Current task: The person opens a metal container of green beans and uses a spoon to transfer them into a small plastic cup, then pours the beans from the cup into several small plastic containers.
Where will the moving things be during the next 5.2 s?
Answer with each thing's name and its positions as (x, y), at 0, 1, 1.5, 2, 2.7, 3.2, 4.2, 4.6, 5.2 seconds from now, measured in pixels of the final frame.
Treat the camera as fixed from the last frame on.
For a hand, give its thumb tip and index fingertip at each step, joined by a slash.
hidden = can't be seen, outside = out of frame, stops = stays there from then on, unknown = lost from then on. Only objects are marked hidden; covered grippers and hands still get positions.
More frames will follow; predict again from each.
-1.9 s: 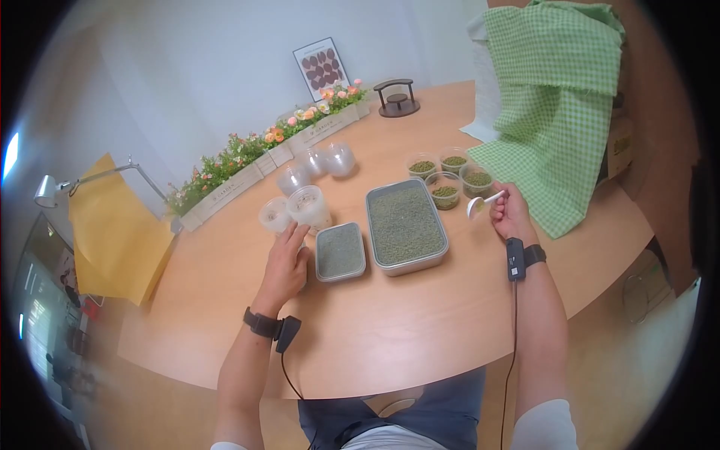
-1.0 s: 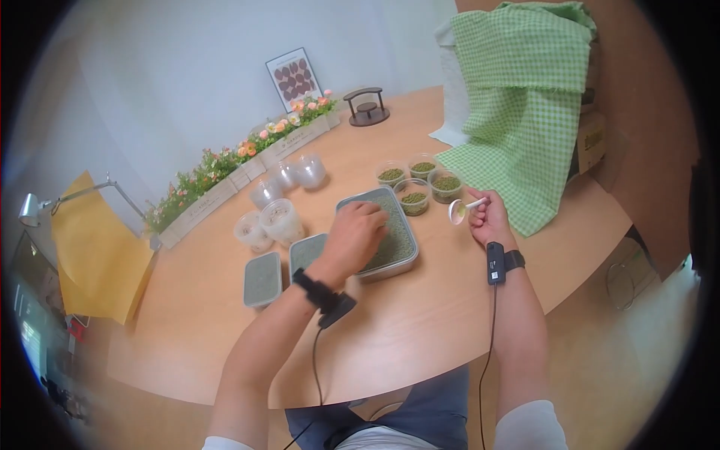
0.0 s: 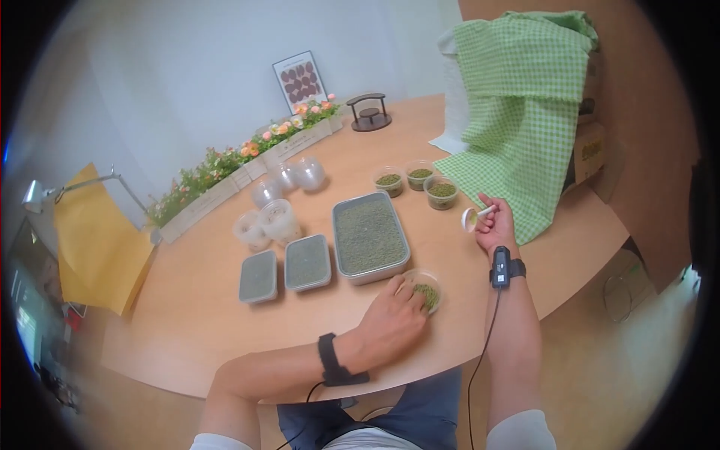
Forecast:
white plastic spoon: (477, 216) (359, 196) (326, 227) (369, 305) (339, 281) (260, 256) (275, 262) (279, 257) (331, 308)
clear plastic cup of beans: (422, 292) (314, 326) stops
small translucent lid: (258, 276) (258, 276) (258, 276) (257, 274) (244, 270) (227, 255) stops
left hand: (411, 316)/(409, 314) (271, 298)/(258, 275) (274, 293)/(265, 275) (271, 291)/(266, 277) (253, 282)/(250, 268) (225, 277)/(232, 264) stops
right hand: (491, 197)/(480, 196) (367, 157)/(355, 169) (337, 186)/(329, 202) (378, 258)/(376, 277) (345, 239)/(343, 254) (273, 237)/(274, 240) (294, 242)/(293, 248) (305, 237)/(300, 244) (361, 292)/(356, 291)

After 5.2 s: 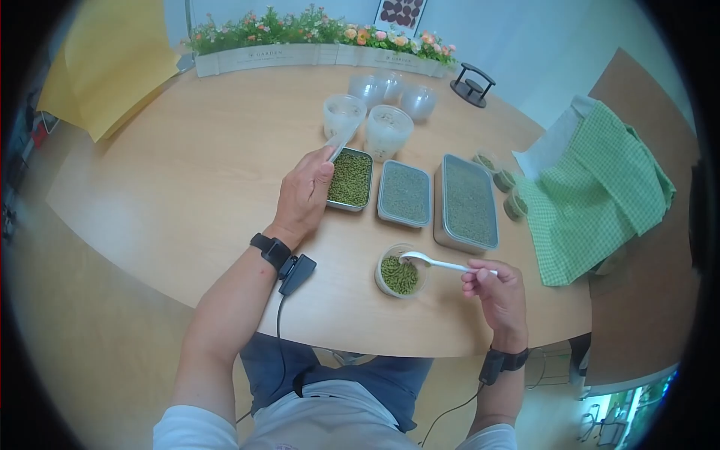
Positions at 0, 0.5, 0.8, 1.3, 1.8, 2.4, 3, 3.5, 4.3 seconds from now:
white plastic spoon: (434, 262) (442, 198) (386, 158) (363, 178) (379, 174) (416, 199) (447, 245) (483, 242) hidden
small translucent lid: (343, 141) (342, 137) (339, 139) (337, 141) (338, 140) (344, 160) (347, 175) (355, 172) (355, 172)
left hand: (330, 161)/(333, 148) (329, 161)/(331, 147) (329, 161)/(331, 149) (329, 162)/(330, 148) (329, 161)/(331, 149) (350, 180)/(342, 160) (361, 212)/(348, 174) (408, 170)/(406, 159) (417, 170)/(409, 168)
right hand: (484, 266)/(472, 260) (492, 204)/(477, 202) (428, 150)/(415, 154) (397, 165)/(386, 169) (424, 173)/(411, 175) (468, 198)/(454, 199) (500, 232)/(486, 232) (521, 223)/(513, 227) unknown

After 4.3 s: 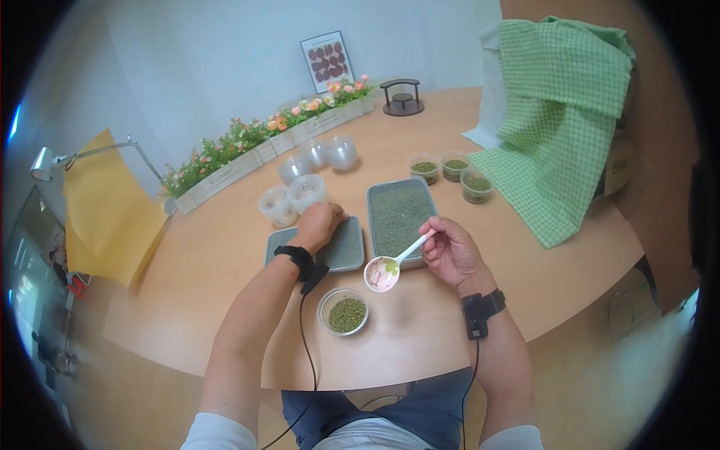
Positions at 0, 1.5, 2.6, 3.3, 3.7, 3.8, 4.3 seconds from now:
white plastic spoon: hidden (419, 235) (525, 208) (518, 211) stops
clear plastic cup of beans: (344, 313) (344, 311) (456, 204) (443, 188) stops
clear plastic cup: (306, 191) (306, 191) (306, 191) (306, 191) (309, 191) (307, 192) (298, 174)
left hand: (345, 217)/(340, 219) (339, 320)/(342, 295) (463, 219)/(452, 184) (389, 180)/(386, 170) (309, 202)/(305, 206) (308, 202)/(305, 205) (307, 188)/(305, 191)

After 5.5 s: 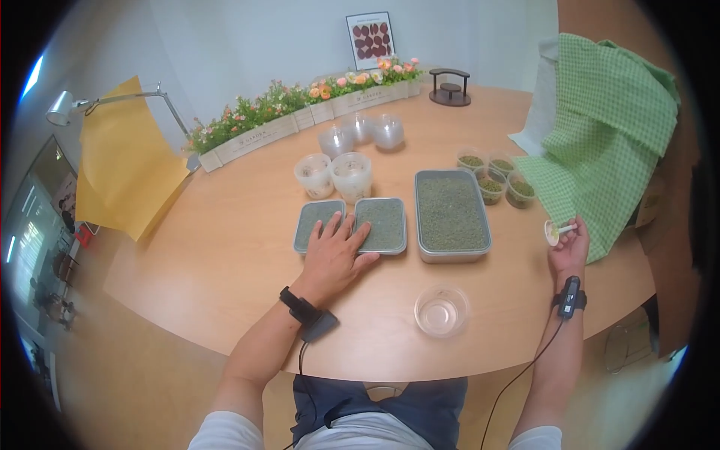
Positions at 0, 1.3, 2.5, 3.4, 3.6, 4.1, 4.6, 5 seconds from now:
white plastic spoon: (559, 231) (466, 226) (484, 224) (487, 216) (462, 227) (471, 208) (463, 225) (465, 221)
large translucent lid: (452, 210) (452, 210) (434, 209) (409, 181) (407, 178) (410, 182) stops
left hand: (375, 255)/(364, 224) (361, 254)/(350, 223) (447, 257)/(445, 233) (419, 233)/(414, 204) (412, 234)/(406, 207) (413, 239)/(405, 211) stops
right hand: (576, 214)/(574, 223) (499, 192)/(493, 206) (513, 194)/(509, 207) (523, 192)/(513, 204) (501, 193)/(489, 207) (492, 197)/(487, 206) (497, 202)/(487, 213) (504, 203)/(494, 212)

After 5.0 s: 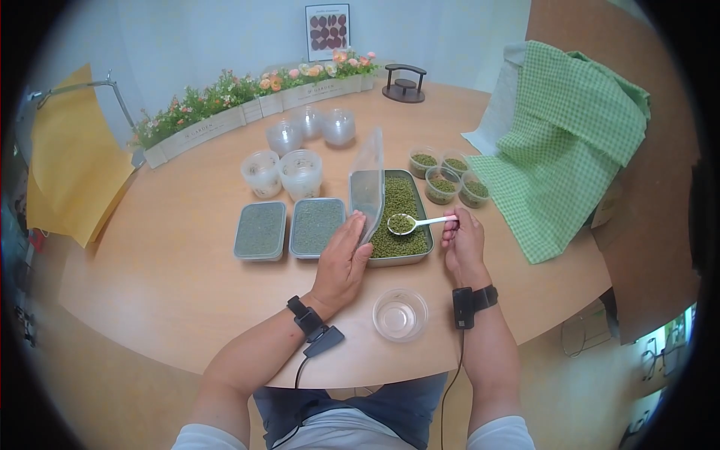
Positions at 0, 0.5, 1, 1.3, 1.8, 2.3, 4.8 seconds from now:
white plastic spoon: (420, 223) (427, 226) (423, 276) (412, 278) (416, 207) (411, 225) (415, 221)
right hand: (460, 205)/(450, 214) (467, 199)/(457, 210) (444, 221)/(441, 238) (436, 244)/(431, 254) (458, 199)/(444, 202) (444, 210)/(434, 216) (455, 205)/(443, 212)

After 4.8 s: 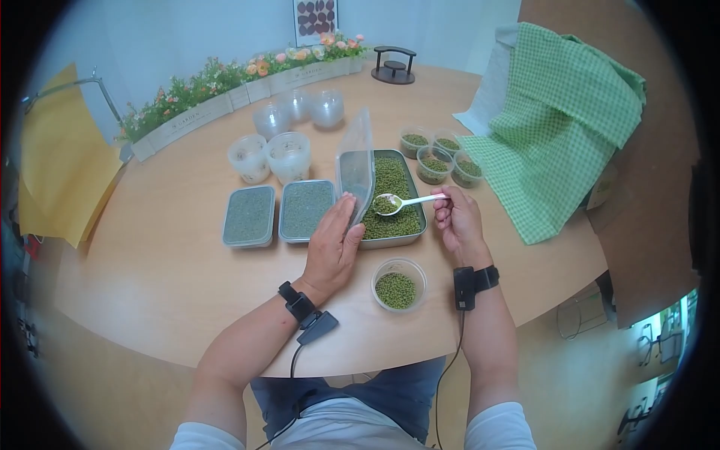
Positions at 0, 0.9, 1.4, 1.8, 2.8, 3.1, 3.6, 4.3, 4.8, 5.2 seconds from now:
white plastic spoon: (407, 201) (416, 235) (444, 210) (453, 204) (460, 206) (458, 207) (458, 206) (458, 212) stops
large translucent lid: (357, 166) (359, 167) (379, 188) (383, 189) (377, 180) (377, 183) (374, 183) (377, 197) stops
left hand: (362, 226)/(352, 199) (362, 227)/(352, 199) (379, 238)/(373, 211) (391, 241)/(393, 217) (428, 224)/(416, 183) (428, 230)/(417, 183) (423, 228)/(418, 185) (400, 153)/(398, 149) (401, 157)/(397, 161) (398, 153)/(394, 145)
right hand: (448, 184)/(436, 192) (458, 195)/(447, 207) (478, 184)/(472, 194) (485, 183)/(480, 193) (488, 189)/(485, 198) stops

